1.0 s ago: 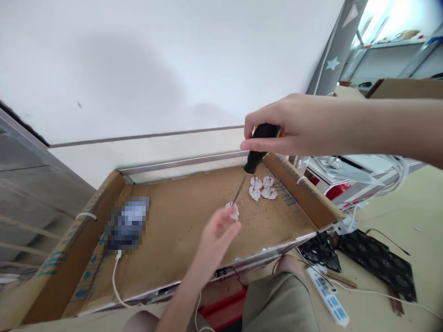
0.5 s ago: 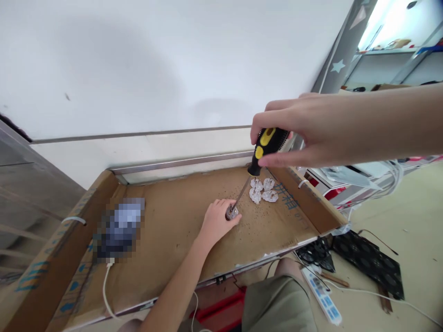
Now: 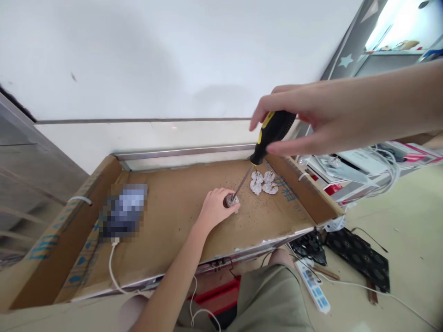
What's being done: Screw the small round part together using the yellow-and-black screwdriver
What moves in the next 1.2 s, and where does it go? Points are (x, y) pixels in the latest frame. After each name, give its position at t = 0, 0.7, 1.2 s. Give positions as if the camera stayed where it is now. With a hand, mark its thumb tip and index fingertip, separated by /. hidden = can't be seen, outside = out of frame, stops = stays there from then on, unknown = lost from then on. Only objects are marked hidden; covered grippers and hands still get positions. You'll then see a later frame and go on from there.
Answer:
yellow-and-black screwdriver: (263, 148) (260, 155) (263, 158)
right hand: (268, 146)/(255, 131) (272, 155)/(251, 138) (278, 157)/(260, 150)

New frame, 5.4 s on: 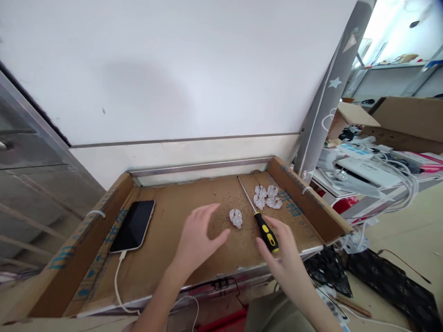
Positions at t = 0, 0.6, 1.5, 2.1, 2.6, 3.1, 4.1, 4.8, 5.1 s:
yellow-and-black screwdriver: (262, 226) (225, 199) (225, 199) (225, 199) (225, 199) (225, 199) (277, 225) (258, 224) (261, 217)
small white round part: (235, 218) (236, 213) (229, 217) (223, 213) stops
small dark brown round part: hidden (234, 215) (225, 218) (221, 216) (219, 209) (214, 204) (235, 229) stops
small clear plastic disc: hidden hidden (231, 199) (236, 208) (231, 202) (239, 224) hidden hidden hidden
right hand: (267, 238)/(270, 218) (232, 218)/(236, 212) (232, 197)/(234, 194) (238, 205)/(240, 204) (234, 206)/(235, 205) (243, 220)/(241, 216) (378, 199)/(335, 183) (356, 191)/(314, 179) (340, 187)/(308, 178)

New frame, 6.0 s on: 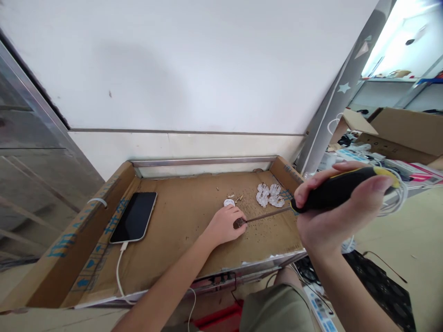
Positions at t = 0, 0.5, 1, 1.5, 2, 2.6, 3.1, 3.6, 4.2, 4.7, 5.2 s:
yellow-and-black screwdriver: (315, 197) (300, 186) (286, 174) (293, 170) (295, 167) (301, 174) (295, 172) (299, 176) (304, 180) (308, 184) (311, 191)
right hand: (384, 173)/(340, 171) (332, 149)/(308, 167) (332, 141)/(284, 158) (331, 126)/(291, 151) (339, 127)/(292, 150) (370, 136)/(300, 156) (345, 133)/(291, 155) unknown

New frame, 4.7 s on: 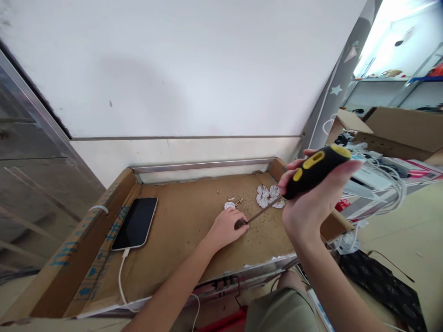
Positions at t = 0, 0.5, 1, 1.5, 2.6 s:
yellow-and-black screwdriver: (300, 184) (304, 190) (297, 194) (302, 195) (312, 195)
right hand: (363, 160)/(307, 158) (386, 172)/(307, 164) (370, 178)/(299, 167) (382, 183)/(308, 171) (401, 185)/(318, 172)

